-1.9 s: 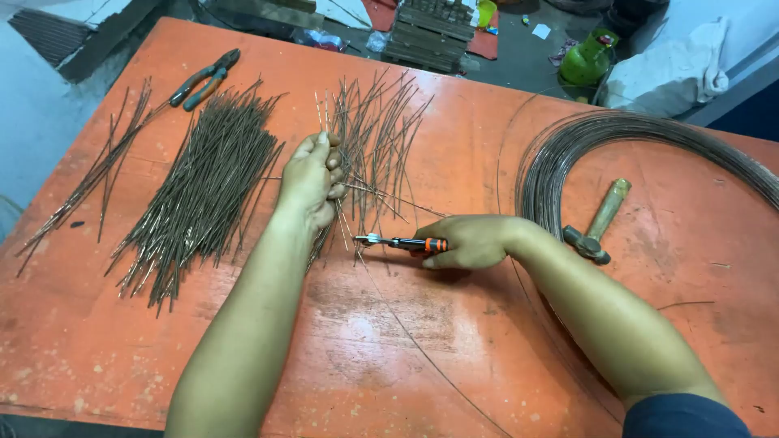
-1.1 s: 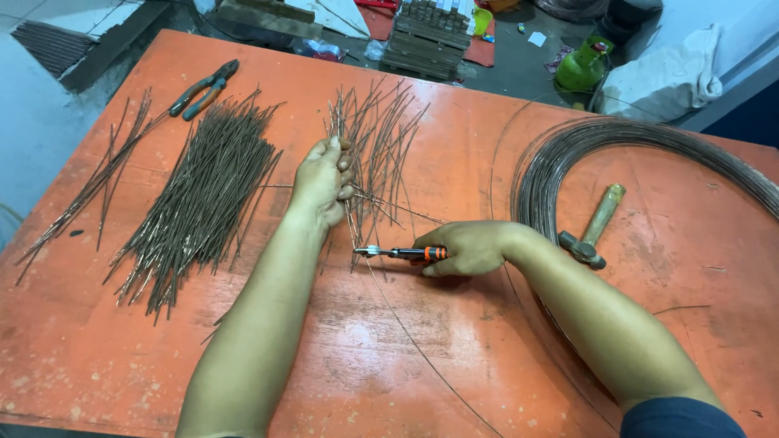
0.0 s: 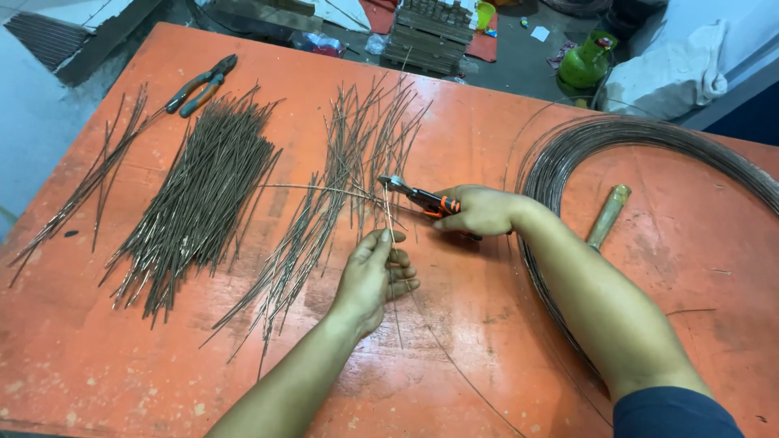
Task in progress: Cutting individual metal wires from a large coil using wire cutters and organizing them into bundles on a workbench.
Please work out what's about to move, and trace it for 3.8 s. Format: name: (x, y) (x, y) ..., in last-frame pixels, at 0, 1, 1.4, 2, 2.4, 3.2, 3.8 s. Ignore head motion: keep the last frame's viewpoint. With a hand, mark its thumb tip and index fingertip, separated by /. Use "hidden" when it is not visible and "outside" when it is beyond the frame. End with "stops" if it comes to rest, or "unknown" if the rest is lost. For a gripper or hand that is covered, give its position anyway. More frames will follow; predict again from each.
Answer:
orange and black wire cutters: (422, 198) (416, 206) (420, 208) (418, 259) (417, 261) (430, 221) (434, 208)
long wire strand from the coil: (438, 344) (407, 350) (407, 354) (423, 350) (424, 349) (462, 346) (470, 344)
short measuring wire piece: (393, 262) (380, 267) (372, 260) (330, 195) (350, 195) (349, 226) (411, 276)
left hand: (386, 234)/(401, 239) (372, 237)/(385, 245) (361, 229)/(375, 236) (310, 143)/(326, 149) (333, 139)/(348, 148) (336, 179)/(349, 181) (400, 243)/(414, 247)
right hand: (437, 225)/(431, 216) (424, 229)/(426, 228) (427, 237)/(443, 236) (436, 279)/(423, 263) (436, 282)/(418, 265) (444, 247)/(434, 231) (448, 232)/(440, 224)

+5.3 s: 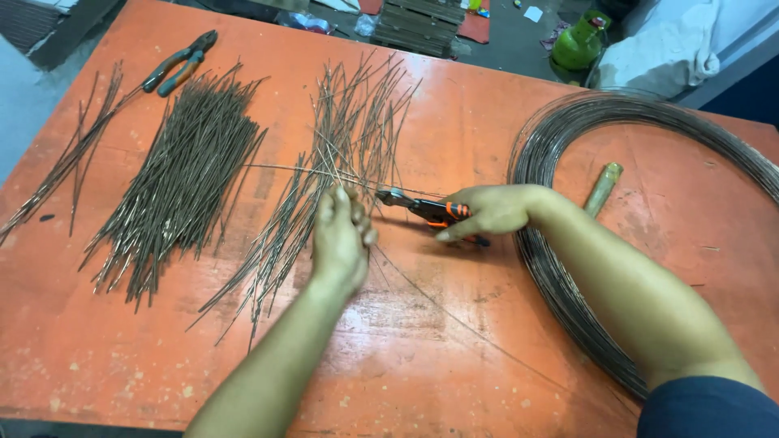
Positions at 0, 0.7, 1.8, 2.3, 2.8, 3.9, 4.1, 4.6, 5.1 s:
orange and black wire cutters: (428, 211) (450, 234) (449, 233) (450, 236) (457, 227) (462, 240) (473, 240) (458, 262) (502, 291)
long wire strand from the coil: (432, 301) (460, 296) (463, 299) (466, 307) (486, 307) (518, 357) (526, 364) (547, 384) (504, 324)
short measuring wire piece: (359, 225) (346, 171) (364, 164) (362, 158) (402, 264) (449, 301) (465, 314) (473, 322) (471, 321)
left hand: (334, 190)/(350, 193) (326, 135)/(340, 139) (349, 125)/(364, 129) (349, 123)/(364, 127) (384, 228)/(398, 228) (430, 272)/(446, 275) (436, 273)/(452, 275) (459, 281)/(464, 273) (470, 277)/(466, 270)
right hand: (444, 238)/(450, 234) (462, 255)/(448, 237) (462, 254)/(450, 240) (458, 253)/(451, 242) (465, 247)/(457, 234) (466, 263)/(464, 247) (476, 264)/(475, 242) (466, 278)/(463, 237) (524, 344)/(509, 349)

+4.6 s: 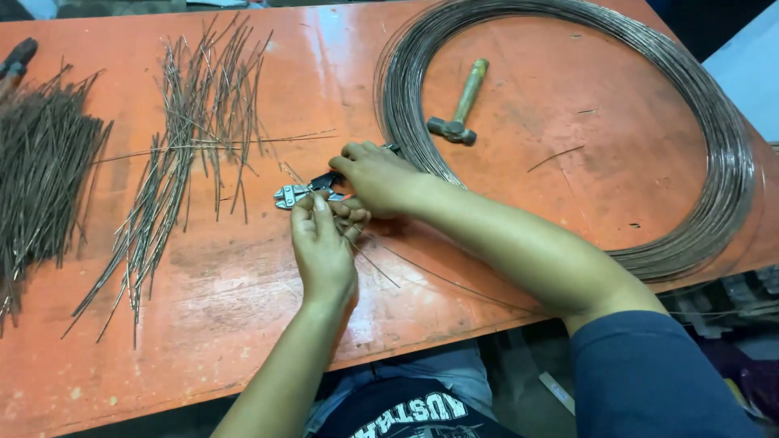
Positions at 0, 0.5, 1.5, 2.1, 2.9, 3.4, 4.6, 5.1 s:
long wire strand from the coil: (426, 270) (382, 232) (426, 210) (441, 183) (427, 179) (409, 172) (355, 204) (388, 263)
short measuring wire piece: (347, 237) (356, 240) (359, 221) (386, 190) (344, 154) (355, 147) (292, 206) (316, 223)
left hand: (316, 201)/(324, 193) (337, 197)/(337, 194) (353, 181)/(357, 176) (386, 167)/(398, 163) (364, 157)/(360, 153) (377, 126)/(373, 126) (325, 163)/(317, 160) (369, 217)/(369, 216)
right hand: (346, 204)/(334, 167) (397, 241)/(391, 253) (462, 220)/(450, 227) (478, 210)/(469, 209) (492, 201)/(514, 213) (467, 199)/(491, 210) (352, 194)/(347, 182) (360, 158)/(364, 177)

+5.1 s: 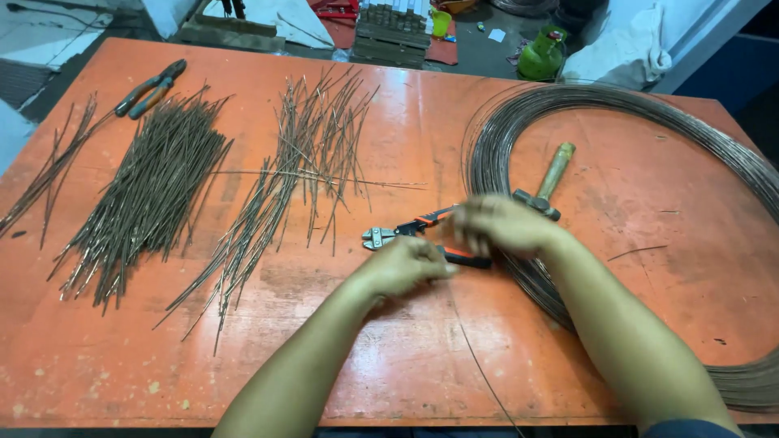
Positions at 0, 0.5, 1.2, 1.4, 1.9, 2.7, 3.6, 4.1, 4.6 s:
long wire strand from the coil: (460, 322) (474, 237) (471, 219) (473, 215) (460, 269) (441, 298) (421, 281) (449, 285) (424, 269)
short measuring wire piece: (396, 268) (379, 261) (380, 251) (379, 250) (370, 240) (392, 286) (381, 236) (397, 264) (381, 248)
left hand: (450, 273)/(447, 271) (433, 243)/(426, 249) (420, 224)/(420, 235) (416, 223)/(419, 233) (399, 200)/(403, 205) (451, 288)/(442, 287) (417, 206)/(413, 204) (451, 265)/(446, 260) (417, 208)/(416, 200)
right hand: (453, 216)/(451, 233) (462, 147)/(451, 152) (473, 101)/(466, 99) (492, 98)/(489, 99) (430, 187)/(427, 181) (461, 185)/(453, 190) (427, 316)/(423, 285) (437, 200)/(436, 173) (431, 320)/(426, 306)

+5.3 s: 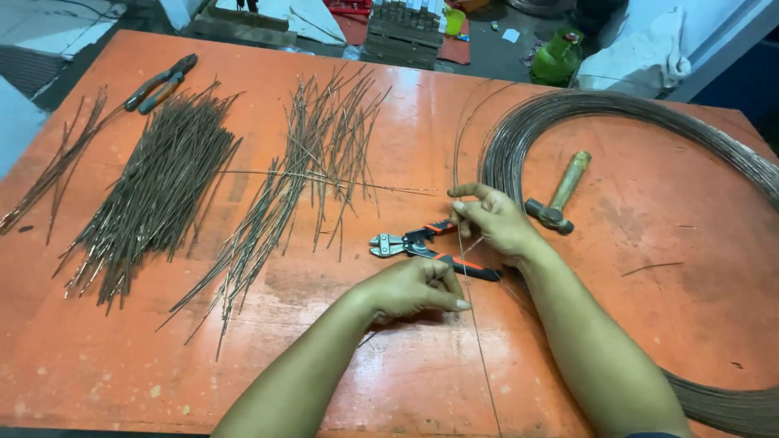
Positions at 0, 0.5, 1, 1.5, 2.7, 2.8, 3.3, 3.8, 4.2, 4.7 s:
long wire strand from the coil: (469, 292) (431, 307) (459, 289) (447, 293) (461, 283) (455, 284) (437, 289) (455, 282) (434, 287) (439, 293)
short measuring wire piece: (389, 316) (392, 258) (397, 316) (385, 249) (384, 300) (385, 256) (379, 288) (398, 308) (368, 237) (387, 255)
left hand: (464, 307)/(462, 296) (430, 228)/(430, 220) (467, 312)/(465, 307) (425, 216)/(423, 212) (448, 274)/(450, 270) (426, 231)/(425, 226) (437, 262)/(435, 260) (465, 309)/(456, 305) (401, 202)/(394, 200) (427, 226)/(429, 224)
right hand: (458, 204)/(451, 192) (432, 335)/(438, 332) (458, 194)/(455, 181) (444, 323)/(448, 304) (451, 237)/(445, 223) (445, 267)/(447, 252) (447, 267)/(443, 275) (440, 227)/(431, 209) (445, 331)/(445, 309) (420, 273)/(432, 279)

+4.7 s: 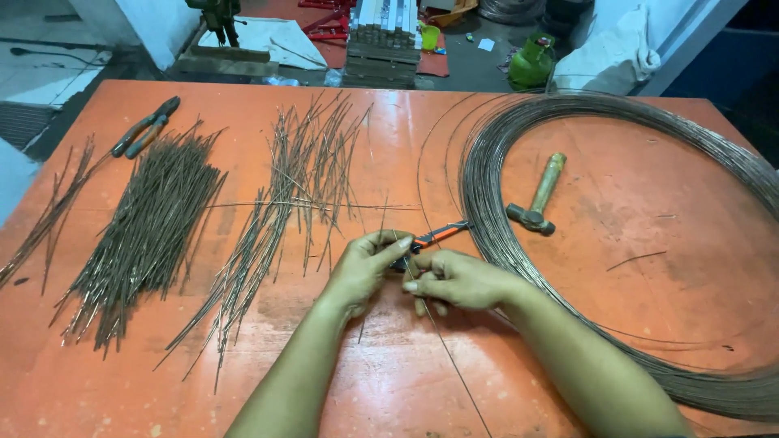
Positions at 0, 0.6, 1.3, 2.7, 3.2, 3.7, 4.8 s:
orange and black wire cutters: (414, 249) (414, 249) (414, 249) (386, 233) (410, 190) (415, 176) (382, 222)
long wire strand from the coil: (426, 307) (385, 297) (386, 281) (385, 316) (383, 311) (382, 313) (371, 301)
short measuring wire piece: (372, 274) (339, 196) (351, 189) (334, 177) (330, 173) (329, 172) (319, 160)
left hand: (408, 242)/(411, 240) (350, 152)/(362, 140) (356, 158)/(372, 160) (322, 136)/(335, 130) (319, 131)/(332, 126) (324, 134)/(337, 129) (309, 120)/(320, 111)
right hand: (405, 289)/(417, 294) (394, 309)/(387, 314) (391, 316)/(415, 317) (403, 262)/(410, 245) (425, 222)/(428, 208) (414, 190)/(425, 201) (395, 236)/(390, 228)

